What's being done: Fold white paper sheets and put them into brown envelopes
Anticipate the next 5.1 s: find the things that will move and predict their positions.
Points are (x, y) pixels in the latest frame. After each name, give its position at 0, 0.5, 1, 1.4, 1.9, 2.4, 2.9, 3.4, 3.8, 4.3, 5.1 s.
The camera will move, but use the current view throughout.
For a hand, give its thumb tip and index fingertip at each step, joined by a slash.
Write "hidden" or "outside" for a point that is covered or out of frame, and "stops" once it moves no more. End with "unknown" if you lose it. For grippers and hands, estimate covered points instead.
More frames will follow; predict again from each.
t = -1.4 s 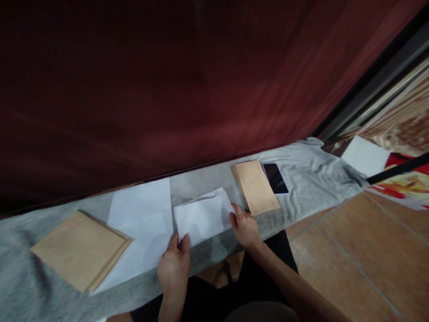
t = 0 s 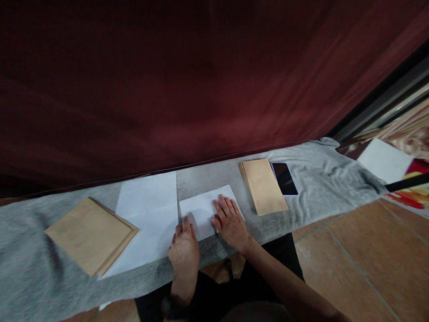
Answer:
left hand: (189, 229)/(186, 218) (215, 216)/(209, 202) (207, 222)/(206, 205) (209, 219)/(204, 204) (213, 211)/(204, 197) (207, 217)/(200, 202) (206, 218)/(202, 202) (207, 217)/(201, 202) (207, 218)/(202, 202) (217, 219)/(214, 203) (222, 224)/(217, 208)
right hand: (212, 219)/(214, 203) (216, 218)/(214, 202) (207, 210)/(205, 198) (217, 208)/(218, 193) (219, 208)/(219, 193) (212, 207)/(214, 193) (210, 211)/(210, 196) (222, 213)/(223, 197) (224, 214)/(225, 198) (232, 206)/(232, 193) (239, 206)/(237, 208)

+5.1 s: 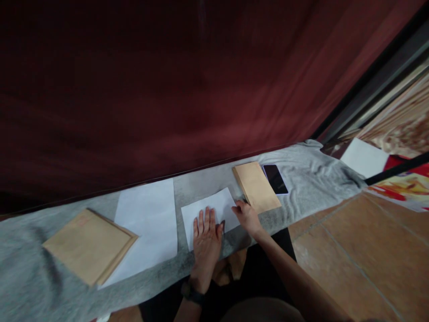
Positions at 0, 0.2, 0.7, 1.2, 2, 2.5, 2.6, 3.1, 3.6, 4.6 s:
folded white paper sheet: (210, 217) (209, 219) (209, 217) (210, 217) (210, 217) (211, 218) (211, 218) (210, 218) (210, 219) (217, 232)
left hand: (219, 226)/(213, 211) (218, 225)/(211, 210) (203, 226)/(196, 211) (206, 216)/(194, 204) (206, 219)/(196, 206) (213, 238)/(210, 221) (216, 245)/(215, 227) unknown
right hand: (234, 208)/(233, 210) (234, 209)/(232, 200) (214, 216)/(213, 202) (213, 216)/(213, 202) (215, 225)/(211, 211) (220, 233)/(215, 220) (221, 231)/(215, 218) (216, 200)/(214, 195) (212, 199)/(212, 195) (224, 211)/(225, 211)

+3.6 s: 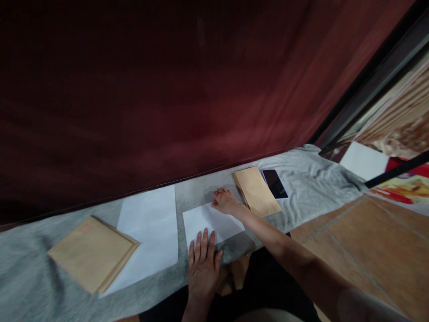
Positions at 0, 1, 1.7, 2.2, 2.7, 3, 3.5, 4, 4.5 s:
folded white paper sheet: (212, 224) (218, 237) (219, 223) (217, 226) (219, 225) (220, 231) (219, 233) (215, 227) (214, 223)
left hand: (217, 252)/(215, 234) (212, 257)/(210, 237) (207, 253)/(219, 234) (205, 258)/(215, 236) (203, 255)/(216, 238) (197, 263)/(212, 245) (202, 261)/(210, 252) (200, 246)/(201, 245) (199, 234)/(200, 234)
right hand: (213, 204)/(214, 200) (225, 216)/(226, 216) (235, 222)/(234, 212) (209, 222)/(204, 212) (226, 219)/(215, 214) (245, 246)/(231, 240) (238, 244)/(230, 241) (237, 229)/(233, 230) (233, 223)/(231, 217)

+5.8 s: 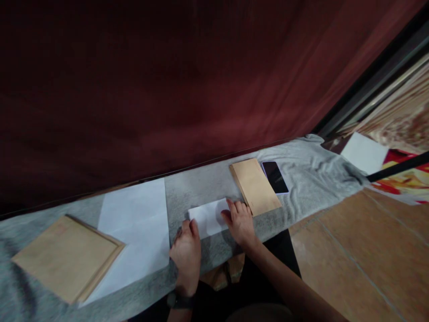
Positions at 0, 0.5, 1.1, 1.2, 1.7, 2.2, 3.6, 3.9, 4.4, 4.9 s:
left hand: (192, 224)/(188, 228) (192, 224)/(188, 226) (191, 223)/(187, 225) (192, 223)/(188, 226) (192, 224)/(188, 226) (207, 229)/(205, 215) (206, 231)/(192, 217) (213, 227)/(200, 212) (209, 224)/(195, 211) (206, 226)/(193, 212)
right hand: (224, 212)/(227, 201) (216, 225)/(212, 213) (215, 218)/(213, 209) (215, 218)/(213, 208) (212, 221)/(211, 209) (213, 222)/(213, 208) (218, 221)/(219, 204) (222, 221)/(222, 203) (221, 221)/(222, 203) (219, 232)/(218, 213)

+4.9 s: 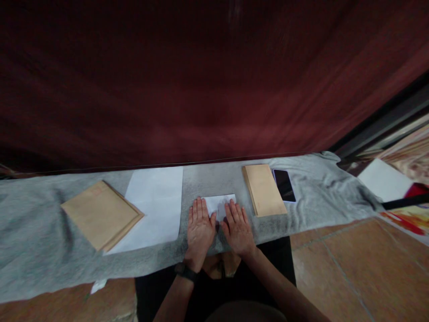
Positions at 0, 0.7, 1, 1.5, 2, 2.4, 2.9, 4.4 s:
folded white paper sheet: (219, 210) (218, 209) (221, 198) (218, 215) (217, 212) stops
left hand: (213, 215)/(204, 200) (205, 226)/(214, 218) (201, 213)/(181, 199) (204, 221)/(201, 213) (201, 215)/(200, 205) (204, 215)/(202, 204) (222, 226)/(213, 207) (223, 225)/(223, 208)
right hand: (224, 223)/(226, 206) (219, 226)/(220, 211) (227, 206)/(220, 205) (234, 211)/(233, 210) (233, 212)/(231, 201) (219, 220)/(220, 205) (223, 219)/(224, 203) (226, 214)/(226, 199)

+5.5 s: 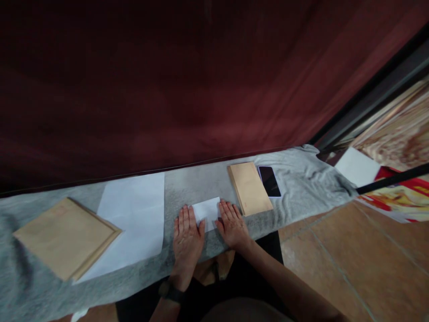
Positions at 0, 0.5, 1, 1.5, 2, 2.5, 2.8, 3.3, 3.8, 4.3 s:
left hand: (202, 223)/(191, 207) (203, 223)/(191, 208) (205, 223)/(191, 208) (207, 223)/(193, 208) (207, 224)/(193, 208) (206, 225)/(194, 209) (201, 223)/(186, 208) (203, 220)/(203, 216) (194, 224)/(192, 215) (191, 222)/(182, 216)
right hand: (218, 221)/(220, 204) (219, 236)/(216, 217) (224, 238)/(222, 218) (218, 246)/(215, 226) (225, 229)/(224, 212) (221, 225)/(219, 223) (227, 221)/(224, 220) (222, 237)/(213, 229) (220, 239)/(211, 227) (210, 237)/(207, 221)

